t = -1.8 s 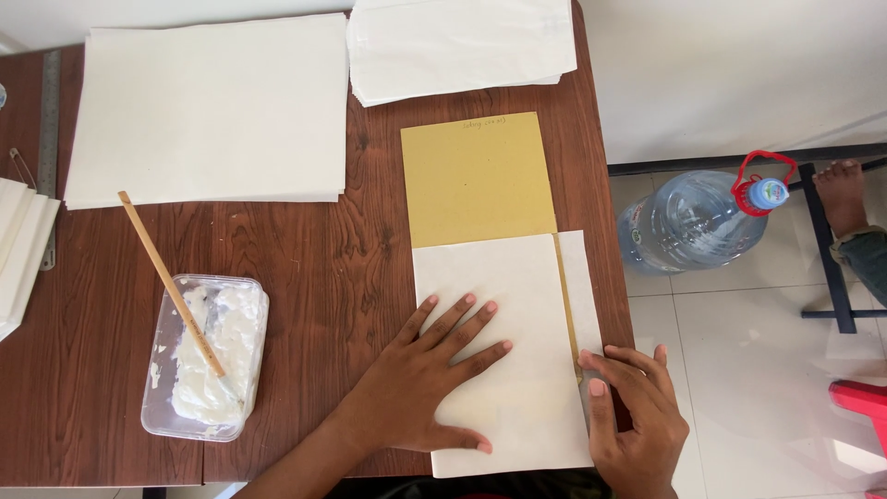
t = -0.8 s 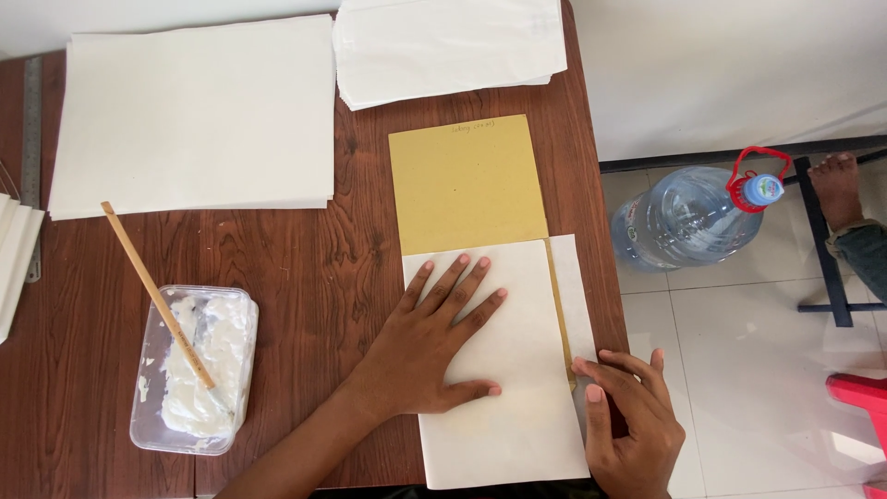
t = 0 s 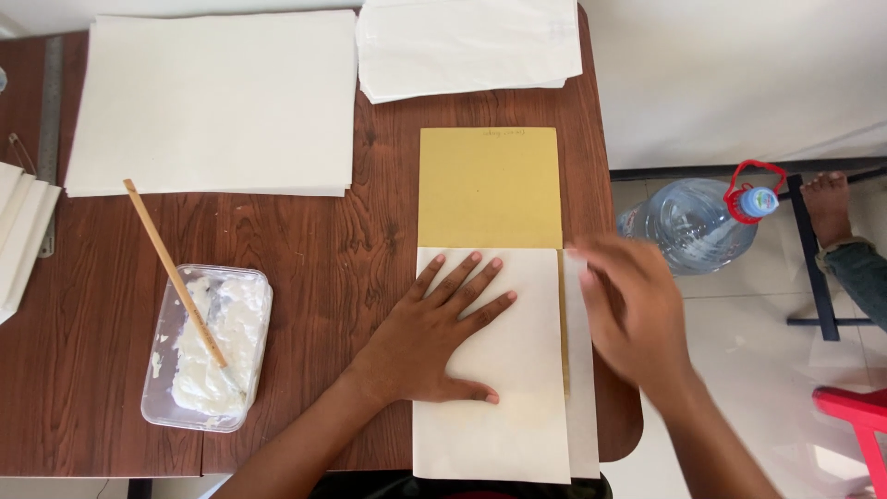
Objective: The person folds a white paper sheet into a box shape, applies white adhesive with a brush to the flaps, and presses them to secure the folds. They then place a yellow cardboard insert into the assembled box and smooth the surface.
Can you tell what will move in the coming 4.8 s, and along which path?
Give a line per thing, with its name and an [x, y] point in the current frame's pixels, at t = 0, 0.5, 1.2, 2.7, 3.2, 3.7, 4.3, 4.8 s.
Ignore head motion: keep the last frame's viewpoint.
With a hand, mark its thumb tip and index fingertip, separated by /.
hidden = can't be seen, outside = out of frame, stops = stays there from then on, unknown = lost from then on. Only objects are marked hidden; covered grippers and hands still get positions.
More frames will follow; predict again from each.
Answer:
yellow cardboard insert: [489, 190] [475, 203] [481, 194] [479, 184] [481, 185] [474, 188] [471, 191] [478, 187]
left hand: [500, 405]/[516, 293] [498, 407]/[516, 296] [499, 410]/[516, 297] [477, 337]/[479, 263] [447, 318]/[458, 260] [436, 303]/[456, 261] [433, 302]/[450, 256] [451, 319]/[454, 257]
right hand: [586, 271]/[572, 251] [451, 150]/[467, 123] [442, 131]/[480, 121] [514, 335]/[514, 277] [496, 316]/[504, 264] [474, 351]/[470, 302] outside/[408, 440] [472, 440]/[439, 369]

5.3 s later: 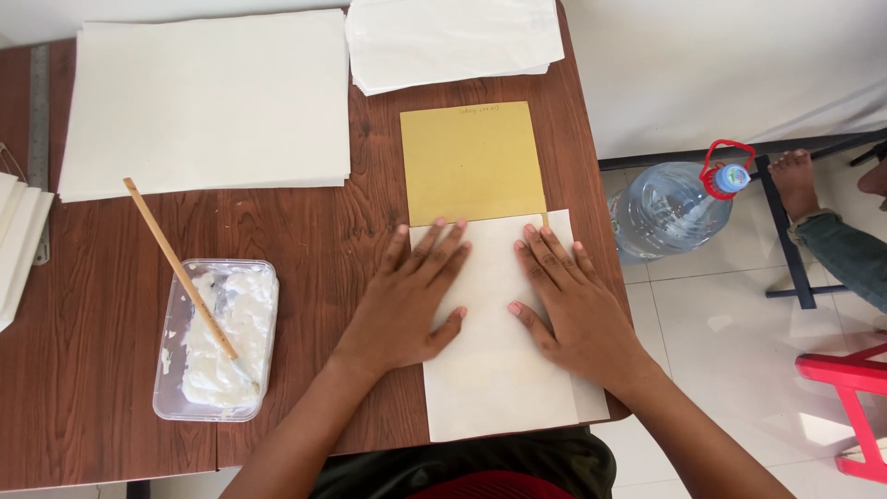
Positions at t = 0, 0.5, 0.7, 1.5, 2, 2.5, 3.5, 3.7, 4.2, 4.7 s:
folded white paper sheet: [504, 326] [500, 325] [495, 325] [495, 328] [493, 327] [479, 334] [482, 336] [480, 345] [498, 322] [485, 337]
yellow cardboard insert: [473, 165] [469, 165] [473, 164] [467, 165] [465, 169] [447, 176] stops
wooden glue brush: [188, 284] [188, 284] [188, 284] [188, 284] [188, 284] [188, 284] [183, 286] [179, 283] [104, 195] [157, 199]
left hand: [466, 312]/[470, 244] [491, 330]/[484, 248] [488, 322]/[478, 244] [496, 311]/[494, 243] [503, 309]/[508, 237] [493, 314]/[495, 243] [503, 300]/[506, 264] [506, 307]/[508, 259] [514, 318]/[519, 253] [504, 315]/[503, 263]
right hand: [510, 305]/[513, 246] [511, 286]/[517, 247] [517, 275]/[524, 238] [570, 245]/[551, 224] [586, 240]/[552, 232] [571, 241]/[535, 233] [119, 259]/[193, 244] [115, 263]/[148, 273] [59, 198]/[119, 198] [118, 199]/[160, 200]

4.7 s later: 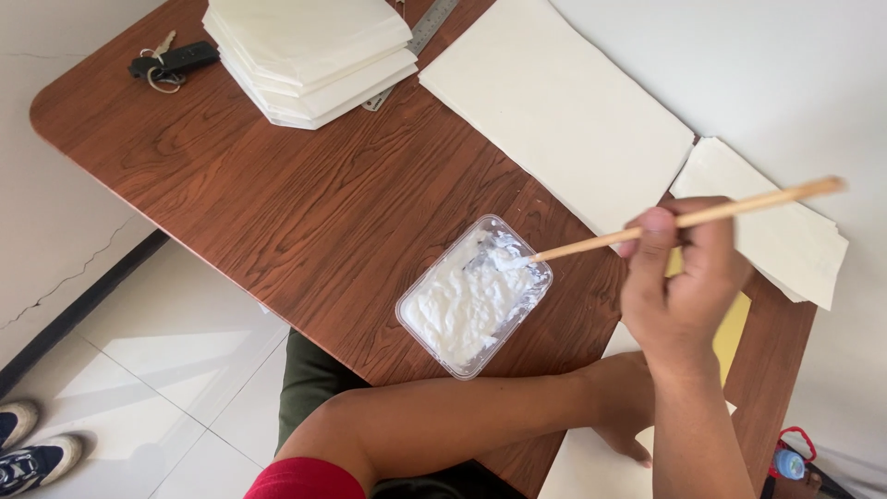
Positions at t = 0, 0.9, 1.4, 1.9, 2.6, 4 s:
folded white paper sheet: [610, 455] [620, 482] [632, 461] [657, 469] [643, 467] [644, 467]
wooden glue brush: [669, 225] [723, 349] outside outside outside outside
left hand: [653, 457]/[672, 413] [645, 448]/[639, 410] [644, 462]/[679, 397] [646, 496]/[721, 411] [649, 498]/[698, 406] outside/[708, 402]
right hand: [666, 209]/[658, 221] [690, 341]/[682, 326] outside outside outside outside

